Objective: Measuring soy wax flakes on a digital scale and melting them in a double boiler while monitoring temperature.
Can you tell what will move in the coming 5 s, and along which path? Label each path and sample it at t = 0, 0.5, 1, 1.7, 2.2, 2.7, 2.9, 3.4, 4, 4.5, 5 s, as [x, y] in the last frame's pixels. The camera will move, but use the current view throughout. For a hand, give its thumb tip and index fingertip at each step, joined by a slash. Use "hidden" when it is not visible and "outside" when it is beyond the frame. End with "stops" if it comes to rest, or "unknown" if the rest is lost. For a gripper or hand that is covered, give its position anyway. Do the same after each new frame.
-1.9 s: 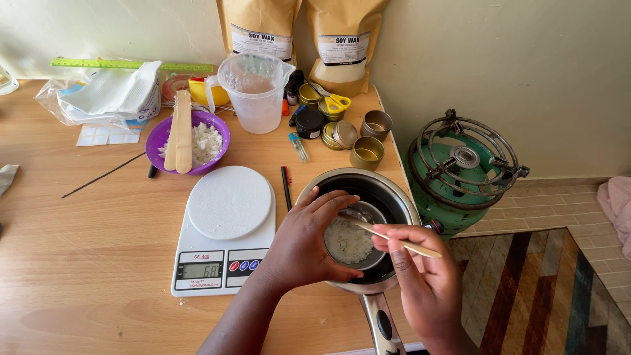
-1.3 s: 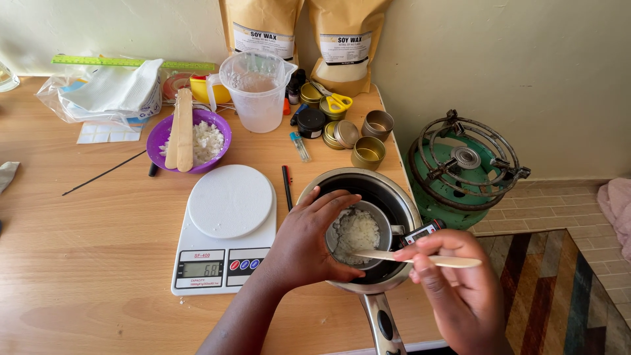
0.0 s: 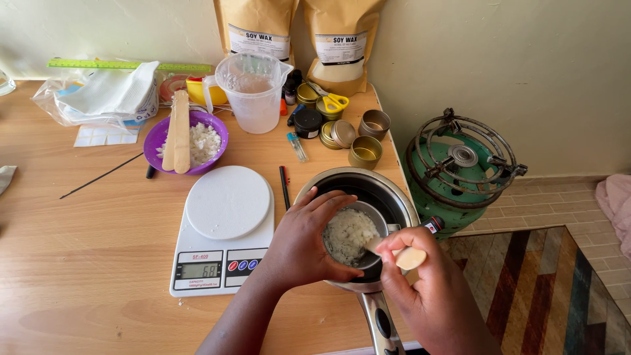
wooden stirring stick: [394, 252] [391, 249] [389, 247] [394, 251] [407, 246] [387, 262] [413, 259] [387, 258] [397, 255] [408, 252] [396, 252]
right hand: [388, 257]/[390, 253] [394, 265]/[389, 257] [390, 254]/[387, 251] [394, 251]/[386, 247] [410, 254]/[408, 246] [390, 267]/[384, 266] [422, 259]/[413, 252] [394, 266]/[377, 262] [391, 265]/[397, 256] [420, 262]/[412, 258] [403, 256]/[396, 256]

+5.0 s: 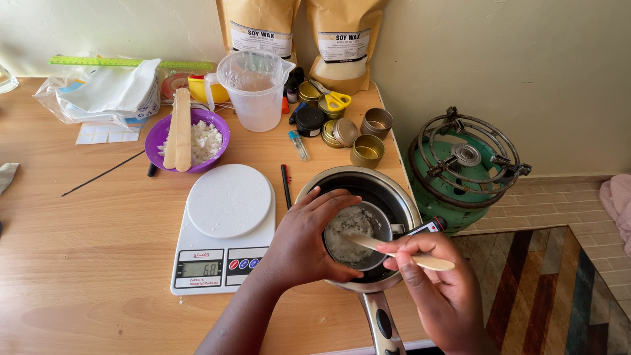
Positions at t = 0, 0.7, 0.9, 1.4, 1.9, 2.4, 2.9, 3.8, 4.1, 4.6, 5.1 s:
wooden stirring stick: [398, 251] [403, 247] [415, 255] [398, 248] [378, 286] [378, 286] [378, 286] [383, 279] [421, 244] [400, 251] [386, 266]
digital probe thermometer: [424, 229] [424, 229] [424, 229] [424, 229] [424, 229] [424, 228] [426, 224] [425, 214] stops
right hand: [405, 256]/[398, 256] [403, 253]/[409, 234] [423, 253]/[430, 227] [395, 252]/[401, 226] [521, 235]/[488, 214] [442, 217]/[432, 206] [450, 213]/[438, 198] [384, 298]/[367, 282] [435, 257]/[417, 247] [403, 258]/[390, 249] [390, 272]/[384, 264]

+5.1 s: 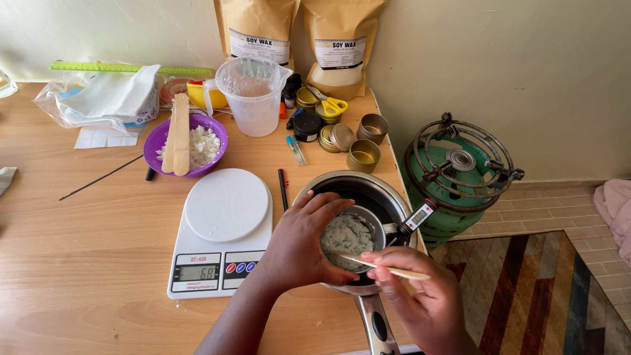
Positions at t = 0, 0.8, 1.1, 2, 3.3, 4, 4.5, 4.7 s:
wooden stirring stick: [381, 267] [393, 256] [386, 257] [398, 248] [408, 250] [401, 251] [387, 251] [381, 262]
right hand: [383, 273]/[378, 265] [393, 268]/[388, 258] [387, 262]/[382, 257] [397, 252]/[397, 245] [417, 259]/[412, 252] [404, 251]/[400, 248] [386, 253]/[376, 255] [382, 269]/[374, 262]

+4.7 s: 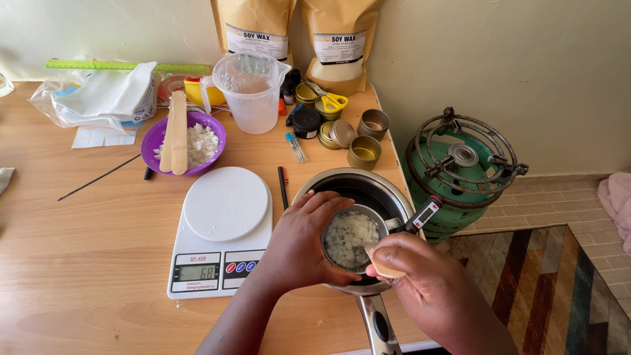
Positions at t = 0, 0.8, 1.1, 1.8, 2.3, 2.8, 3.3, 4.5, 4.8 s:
wooden stirring stick: [383, 262] [394, 253] [389, 268] [394, 262] [395, 250] [393, 245] [402, 261] [385, 256] [399, 261]
right hand: [383, 270]/[375, 262] [398, 270]/[379, 239] [395, 292]/[374, 261] [401, 276]/[388, 269] [397, 260]/[391, 249] [400, 258]/[390, 247] [414, 260]/[402, 251] [398, 265]/[380, 249] [408, 275]/[390, 255]

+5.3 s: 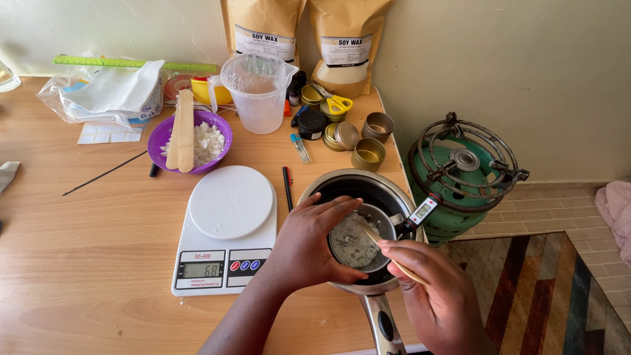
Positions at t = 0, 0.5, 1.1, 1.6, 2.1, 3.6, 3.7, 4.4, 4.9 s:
wooden stirring stick: [392, 254] [378, 278] [375, 286] [375, 286] [375, 286] [416, 246] [413, 248] [378, 248] [396, 240]
small metal cup of wax: [362, 238] [362, 236] [363, 237] [362, 238] [362, 237] [364, 240] [363, 239] [349, 229] [368, 229]
digital probe thermometer: [422, 211] [422, 211] [422, 211] [432, 227] [497, 263] stops
left hand: [364, 279]/[361, 200] [364, 278]/[361, 200] [363, 281]/[362, 202] [362, 284]/[361, 202] [363, 283]/[361, 200] [366, 280]/[362, 203] [366, 280]/[362, 202] [348, 269]/[343, 196] [368, 274]/[362, 190]
right hand: [401, 272]/[381, 251] [373, 304]/[367, 282] [469, 211]/[471, 197] [456, 220]/[451, 205] [467, 237]/[482, 213] [432, 248]/[413, 236] [430, 248]/[408, 237] [394, 247]/[381, 237] [427, 240]/[432, 219]

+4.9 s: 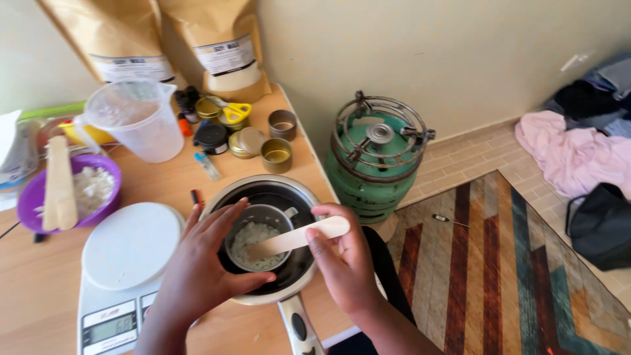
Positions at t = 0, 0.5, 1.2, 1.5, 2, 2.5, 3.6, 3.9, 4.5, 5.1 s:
wooden stirring stick: [298, 238] [297, 240] [310, 243] [306, 245] [308, 243] [309, 246] [305, 247] [308, 247] [305, 239] [282, 258]
small metal cup of wax: [259, 238] [243, 254] [243, 254] [243, 254] [243, 254] [243, 254] [243, 254] [248, 258] [226, 248] [222, 254]
left hand: [274, 281]/[246, 200] [256, 292]/[229, 209] [172, 243]/[186, 216] [177, 242]/[190, 216] [170, 240]/[185, 220] [176, 246]/[183, 222] [234, 305]/[279, 213] [244, 289]/[272, 208] [260, 280]/[234, 206] [256, 281]/[231, 208]
right hand: [311, 233]/[315, 210] [310, 231]/[315, 206] [322, 241]/[326, 209] [314, 252]/[320, 212] [314, 254]/[320, 214] [313, 254]/[318, 215] [325, 250]/[326, 228] [326, 252]/[329, 227] [316, 250]/[304, 239] [282, 275]/[273, 261]

